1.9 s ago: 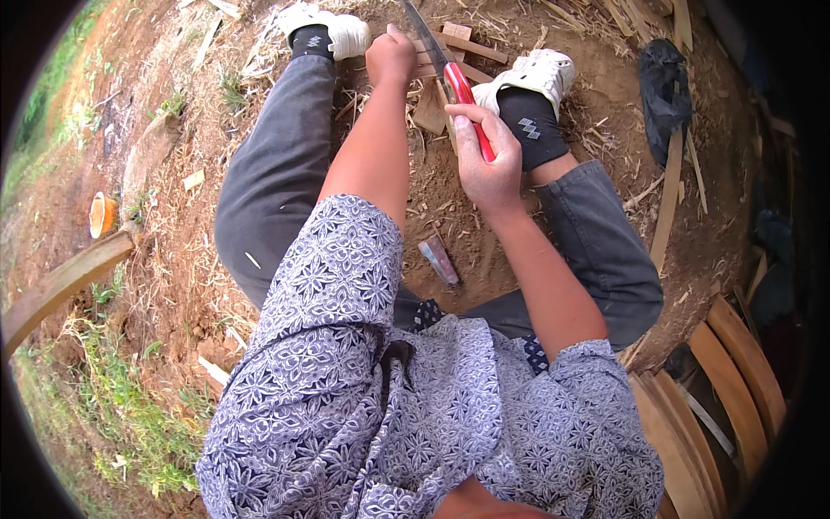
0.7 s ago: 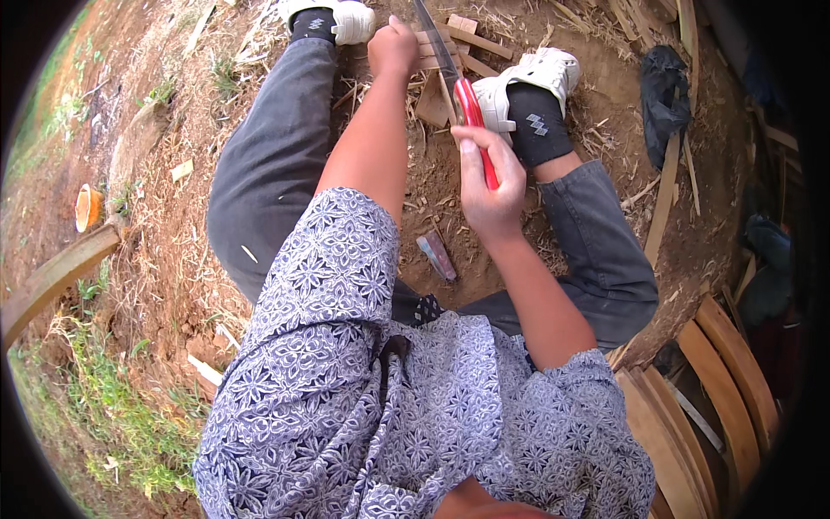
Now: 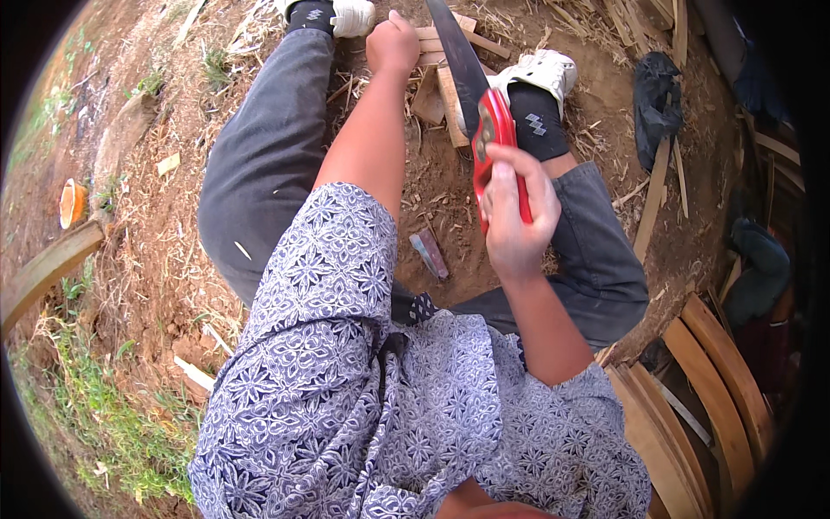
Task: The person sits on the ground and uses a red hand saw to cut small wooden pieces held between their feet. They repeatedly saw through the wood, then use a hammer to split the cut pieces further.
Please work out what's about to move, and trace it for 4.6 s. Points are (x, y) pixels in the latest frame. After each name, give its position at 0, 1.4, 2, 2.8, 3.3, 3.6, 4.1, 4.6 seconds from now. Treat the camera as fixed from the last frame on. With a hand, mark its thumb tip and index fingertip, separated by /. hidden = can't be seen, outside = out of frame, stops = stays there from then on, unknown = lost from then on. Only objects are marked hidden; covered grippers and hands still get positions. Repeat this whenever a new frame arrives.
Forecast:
red-handled hand saw: (484, 106) (454, 45) (452, 36) (473, 78) (457, 63) (441, 24) (461, 48) (494, 130)
right hand: (496, 169)/(485, 158) (469, 68)/(457, 60) (453, 13)/(442, 10) (488, 116)/(489, 92) (471, 106)/(470, 93) (447, 57)/(447, 49) (466, 70)/(468, 61) (508, 198)/(512, 189)

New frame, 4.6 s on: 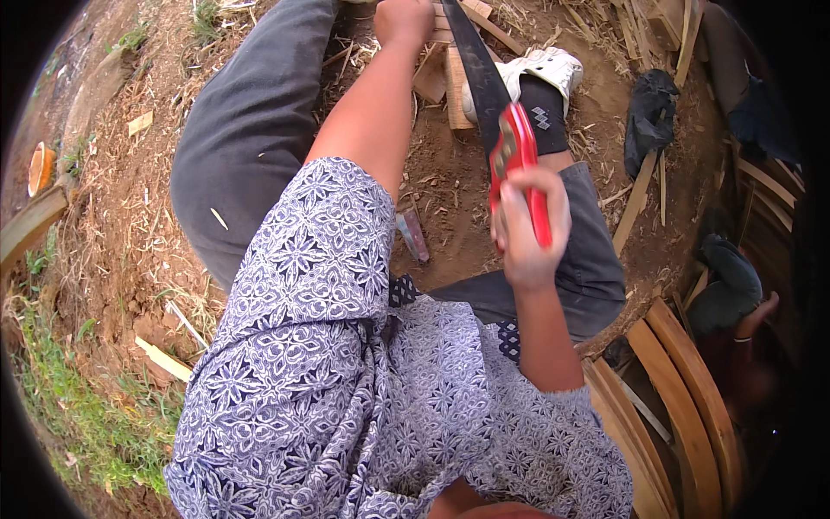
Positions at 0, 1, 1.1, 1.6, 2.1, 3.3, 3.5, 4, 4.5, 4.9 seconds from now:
red-handled hand saw: (499, 117) (492, 96) (481, 42) (488, 39) (494, 56) (482, 30) (476, 33) (487, 33) (501, 97) (495, 32)
right hand: (505, 186)/(511, 178) (502, 157)/(504, 152) (484, 84)/(486, 76) (486, 85)/(489, 76) (500, 108)/(501, 96) (462, 26)/(463, 17) (462, 84)/(465, 75) (464, 23)/(465, 17) (502, 164)/(507, 154) (474, 18)/(477, 12)

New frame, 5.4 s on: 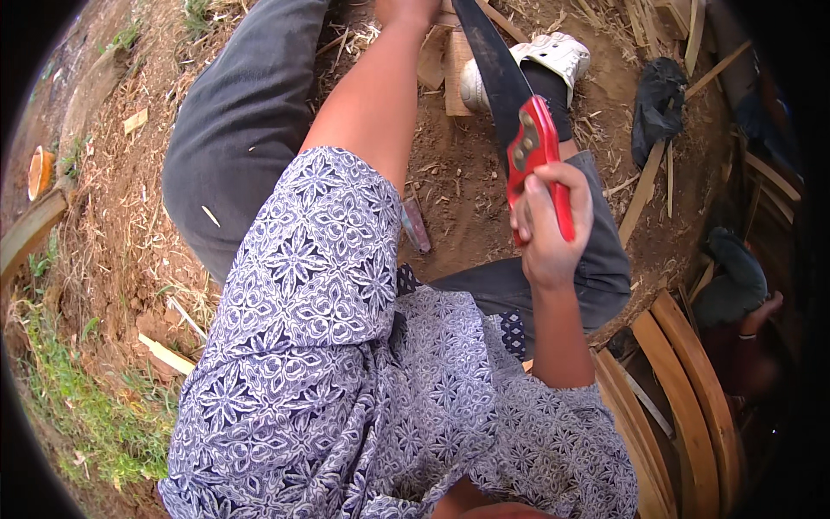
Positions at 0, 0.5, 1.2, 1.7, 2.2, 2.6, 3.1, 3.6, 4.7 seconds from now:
red-handled hand saw: (521, 113) (470, 18) (458, 16) (509, 103) (479, 22) (506, 93) (453, 31) (474, 44) (483, 42)
notched wooden beam: (456, 54) (452, 94) (452, 71) (453, 55) (447, 57) (450, 54) (441, 42) (431, 31) (443, 56)
right hand: (528, 179)/(534, 169) (448, 4)/outside (440, 2)/outside (515, 172)/(519, 162) (464, 49)/(467, 41) (515, 155)/(517, 150) (435, 106)/(433, 98) (458, 103)/(459, 94) (475, 102)/(478, 94)

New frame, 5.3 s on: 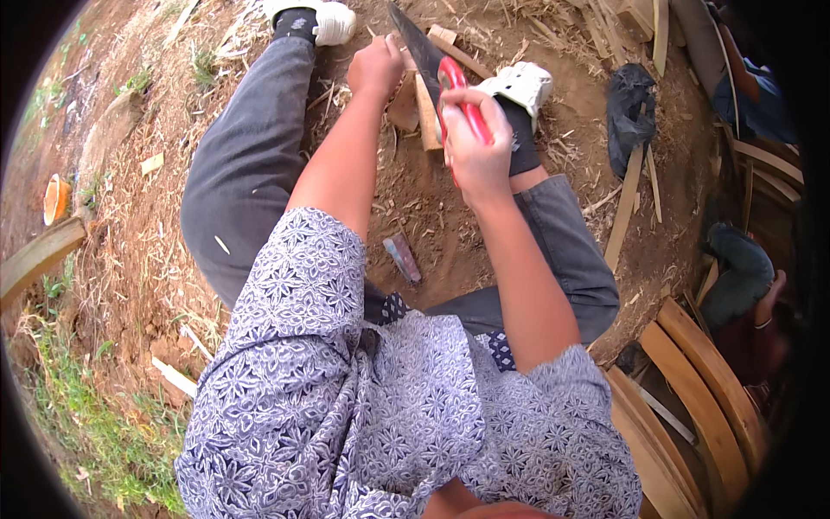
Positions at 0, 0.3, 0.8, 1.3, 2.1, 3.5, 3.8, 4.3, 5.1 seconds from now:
red-handled hand saw: (441, 71) (435, 105) (444, 133) (447, 123) (428, 84) (606, 167) (680, 296) (644, 402) (571, 402)
notched wooden beam: (427, 100) (427, 96) (429, 94) (427, 96) (424, 86) (439, 99) (432, 104) (392, 111) (410, 110)
left hand: (389, 38)/(387, 51) (389, 36)/(386, 49) (388, 37)/(387, 49) (385, 34)/(388, 47) (390, 34)/(391, 46) (415, 64)/(392, 61) (453, 91)/(422, 80) (394, 84)/(393, 88) (384, 160)/(387, 112)
right hand: (447, 113)/(445, 105) (439, 164)/(440, 155) (450, 194)/(448, 189) (470, 170)/(469, 163) (428, 118)/(426, 109) (620, 239)/(628, 217) (676, 329)/(681, 311) (650, 384)/(650, 363) (525, 354)/(535, 348)

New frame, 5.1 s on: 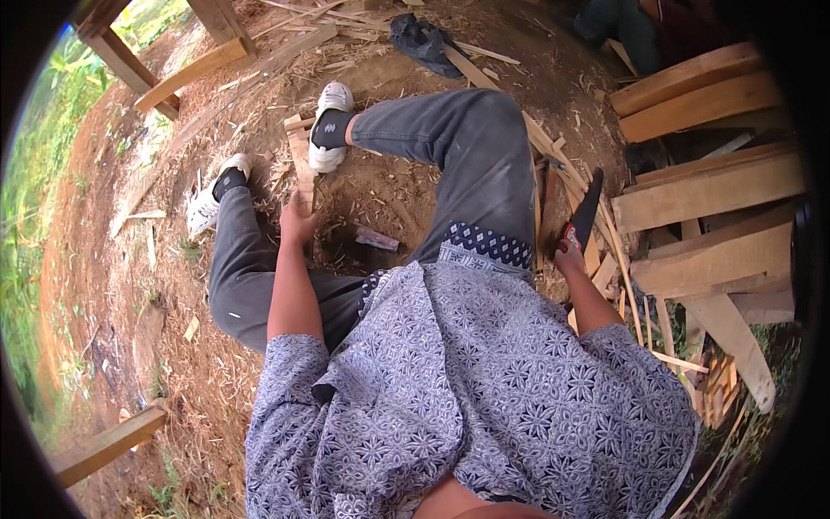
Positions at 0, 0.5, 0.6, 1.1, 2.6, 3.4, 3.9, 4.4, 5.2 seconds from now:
red-handled hand saw: (582, 218) (621, 233) stops
notched wooden beam: (303, 175) (307, 216) (306, 215) (318, 231) (317, 243) (318, 242) (320, 240) (312, 236) (313, 243)
black plastic bag: (423, 45) (423, 45) (423, 45) (423, 45) (452, 69) (459, 71) (459, 68) stops
small metal nail: hidden hidden hidden hidden hidden hidden hidden (498, 22) (402, 222)
left hand: (317, 215)/(295, 189) (317, 217)/(301, 214) (315, 219)/(300, 218) (325, 235)/(306, 230) (328, 254)/(307, 239) (329, 252)/(308, 238) (330, 252)/(309, 236) (334, 241)/(293, 218) (321, 235)/(327, 231)
right hand: (557, 249)/(562, 239) (526, 191)/(531, 184) (523, 181)/(532, 174) (555, 145)/(565, 145) (426, 108)/(431, 88) (471, 85)/(469, 84) (463, 79)/(468, 72) (501, 38)/(504, 26) (412, 218)/(409, 211)

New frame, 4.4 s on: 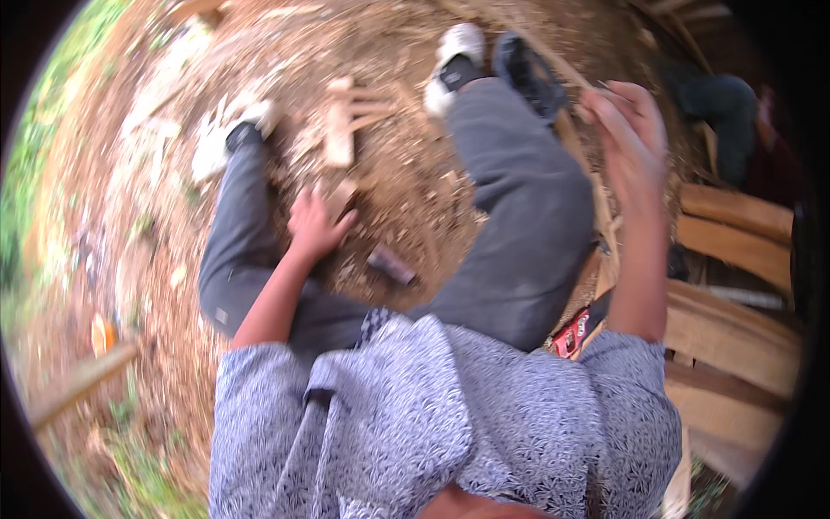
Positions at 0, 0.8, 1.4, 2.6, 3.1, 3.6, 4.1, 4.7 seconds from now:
small metal nail: (602, 90) (429, 237) hidden hidden hidden hidden (430, 227) (343, 199)
left hand: (355, 217)/(321, 182) (346, 215)/(353, 212) (385, 216)/(376, 211) (382, 203)/(384, 191) (516, 86)/(520, 77) (431, 83)/(429, 77) (440, 234)/(436, 215) (340, 200)/(339, 198)
right hand: (597, 108)/(605, 95) (441, 237)/(440, 228) (607, 278)/(606, 276) (555, 118)/(550, 112) (520, 102)/(513, 94) (520, 87)/(521, 87) (449, 221)/(448, 213) (528, 236)/(521, 223)

